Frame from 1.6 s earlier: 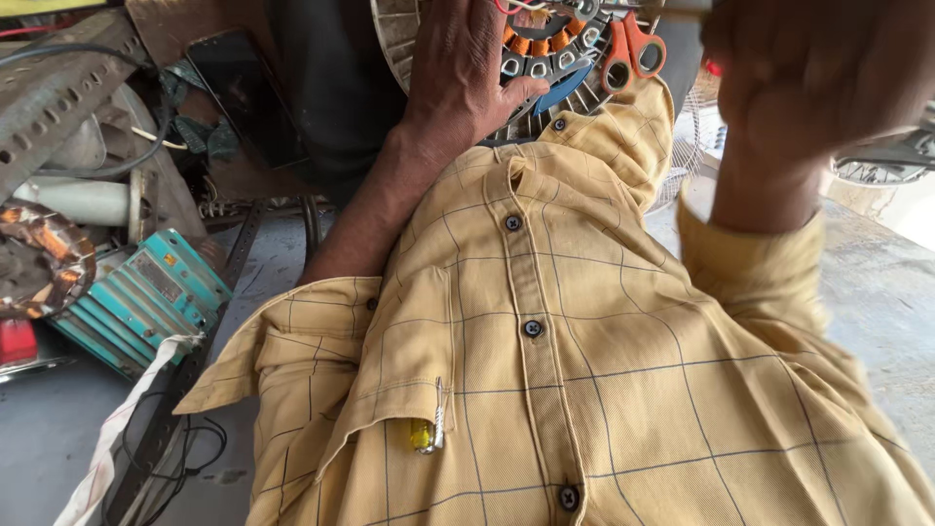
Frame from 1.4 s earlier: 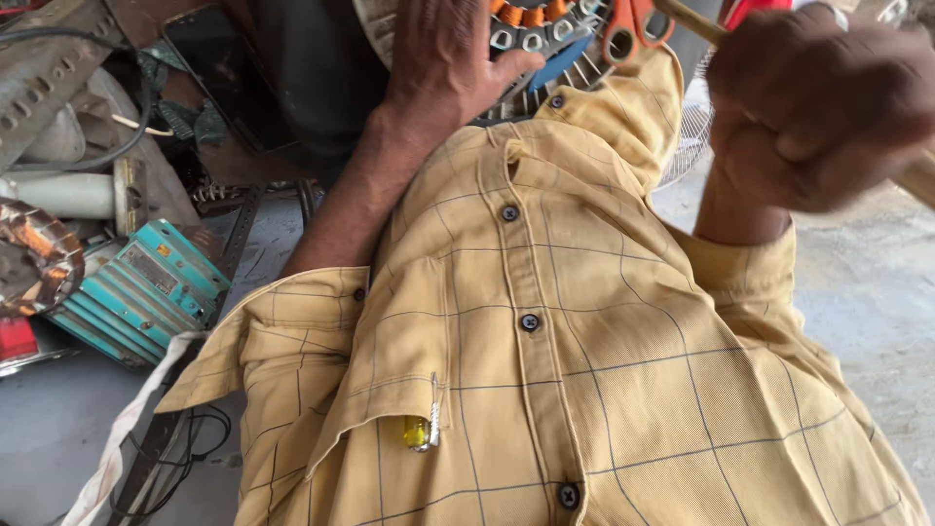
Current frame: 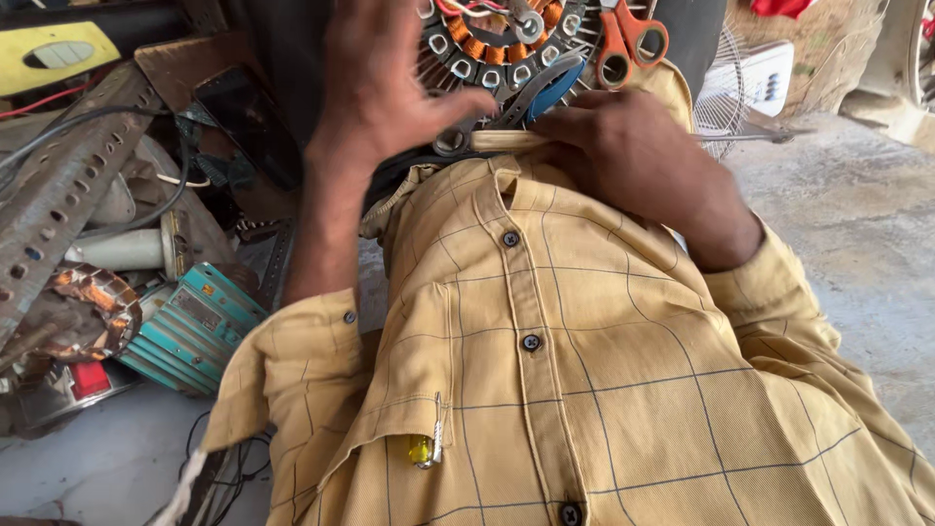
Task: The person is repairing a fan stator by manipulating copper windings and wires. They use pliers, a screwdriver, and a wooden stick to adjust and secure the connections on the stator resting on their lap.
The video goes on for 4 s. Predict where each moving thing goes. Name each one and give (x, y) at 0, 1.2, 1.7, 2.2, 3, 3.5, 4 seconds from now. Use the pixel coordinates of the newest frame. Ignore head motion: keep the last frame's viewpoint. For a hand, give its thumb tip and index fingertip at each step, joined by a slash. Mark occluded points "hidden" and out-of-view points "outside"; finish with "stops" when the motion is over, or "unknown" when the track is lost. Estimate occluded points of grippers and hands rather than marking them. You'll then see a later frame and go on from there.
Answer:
orange-handled scissors: (619, 23) (618, 25) (640, 91) (568, 102) stops
fan stator with orange windings and shaft: (500, 18) (500, 18) (519, 51) stops
left hand: (477, 89)/outside (449, 40)/outside (474, 51)/(505, 12) (476, 44)/(509, 10) (480, 39)/(508, 24) stops
right hand: (533, 162)/(536, 134) (629, 67)/(636, 25) (631, 136)/(633, 70) (596, 145)/(556, 102) (584, 148)/(555, 89) (580, 154)/(551, 93) (586, 156)/(555, 105)

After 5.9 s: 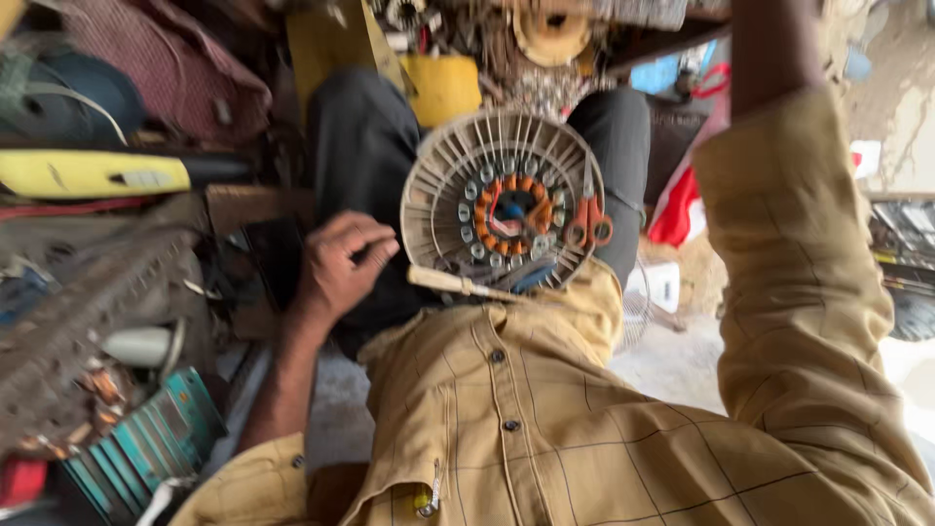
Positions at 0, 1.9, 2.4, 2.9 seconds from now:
left hand: (394, 242)/(386, 230) (325, 229)/(320, 206) (405, 308)/(379, 253) (288, 357)/(298, 327)

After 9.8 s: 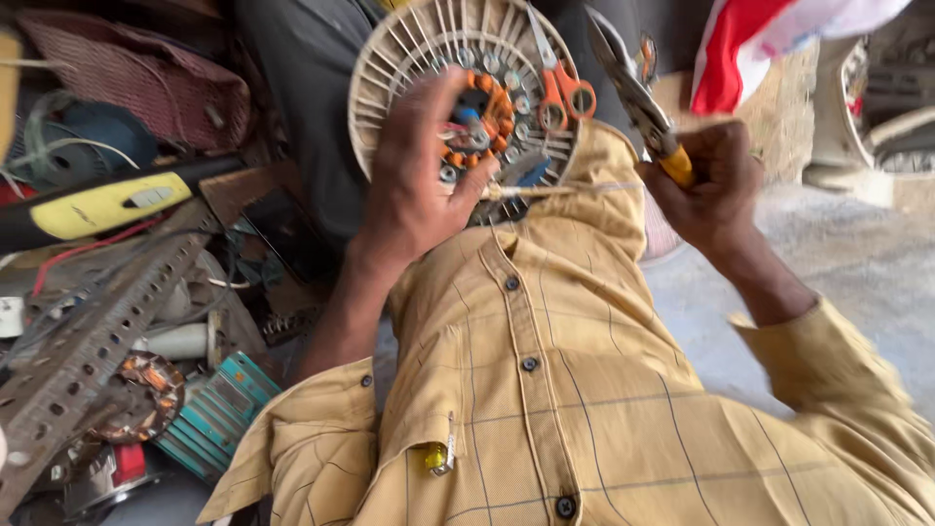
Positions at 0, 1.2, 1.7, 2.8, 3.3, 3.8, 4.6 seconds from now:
pliers with yellow and red handles: (657, 131) (603, 197) (618, 183) (598, 195) (563, 185) (672, 126) (651, 133)
fan stator with orange windings and shaft: (470, 117) (486, 113) (486, 111) (487, 103) (475, 111) (472, 109) (482, 110)
left hand: (484, 153)/(457, 85) (506, 211)/(490, 141) (507, 210)/(486, 147) (510, 132)/(503, 111) (493, 137)/(481, 119) (489, 133)/(479, 113) (495, 140)/(492, 108)
right hand: (648, 160)/(689, 146) (628, 257)/(625, 242) (635, 235)/(638, 194) (613, 248)/(612, 249) (572, 225)/(587, 212) (635, 153)/(648, 161) (626, 162)/(657, 160)

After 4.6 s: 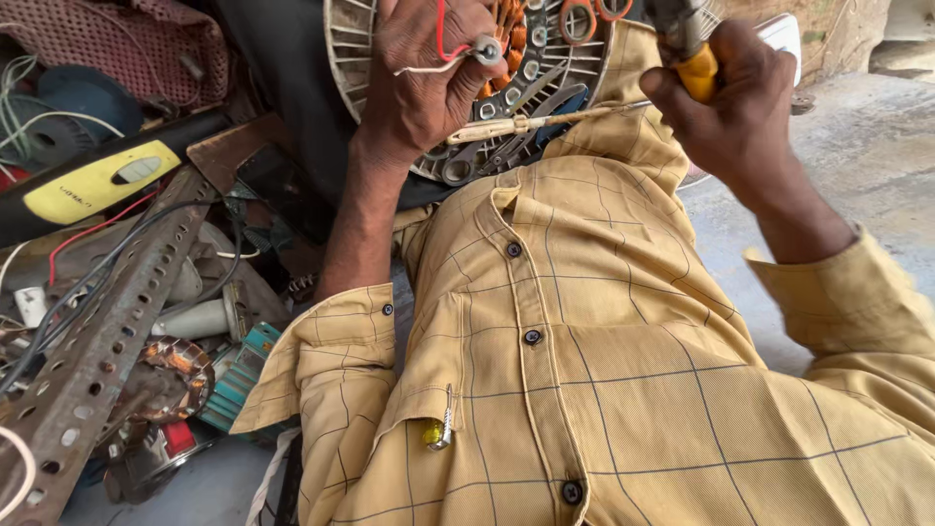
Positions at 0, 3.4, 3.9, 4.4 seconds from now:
pliers with yellow and red handles: (684, 37) (500, 160) stops

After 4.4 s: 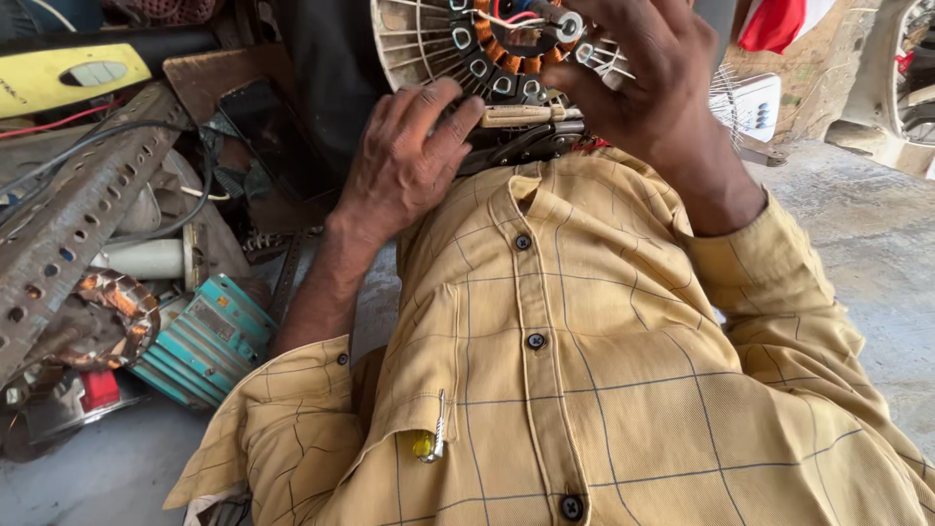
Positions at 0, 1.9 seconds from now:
cream-handled long screwdriver: (558, 113) (505, 185)
fan stator with orange windings and shaft: (526, 23) (507, 53)
round off-white fan guard: (504, 22) (486, 57)
left hand: (466, 137)/(478, 108) (532, 414)/(476, 314)
right hand: (560, 59)/(583, 13) (519, 119)/(568, 49)

